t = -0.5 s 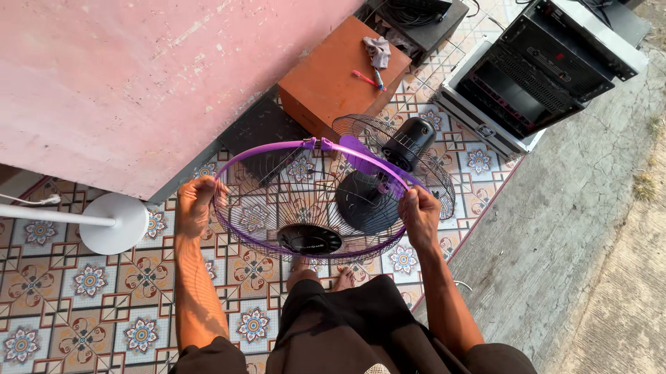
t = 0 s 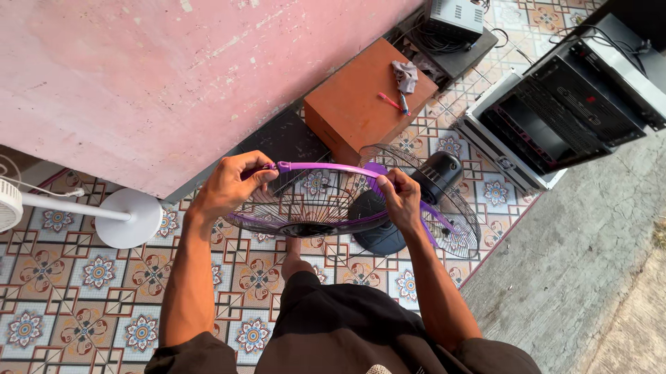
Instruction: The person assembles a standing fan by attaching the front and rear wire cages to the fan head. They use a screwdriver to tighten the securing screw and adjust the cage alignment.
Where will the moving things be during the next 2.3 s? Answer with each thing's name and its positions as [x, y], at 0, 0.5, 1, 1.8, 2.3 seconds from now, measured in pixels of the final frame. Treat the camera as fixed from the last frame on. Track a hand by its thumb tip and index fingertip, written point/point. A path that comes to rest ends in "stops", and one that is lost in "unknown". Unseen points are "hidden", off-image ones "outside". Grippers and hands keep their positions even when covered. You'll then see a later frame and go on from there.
black wire front fan cage: [309, 210] [299, 145] [310, 99] [328, 106] [343, 144]
purple plastic fan rim ring: [310, 195] [302, 133] [310, 89] [332, 44] outside
left hand: [276, 176]/[274, 177] [275, 115]/[276, 116] [292, 57]/[287, 64] [319, 14]/[315, 30] [287, 14]/[281, 21]
right hand: [379, 179]/[386, 191] [369, 129]/[370, 142] [377, 87]/[369, 93] [379, 89]/[386, 108] [403, 148]/[394, 164]

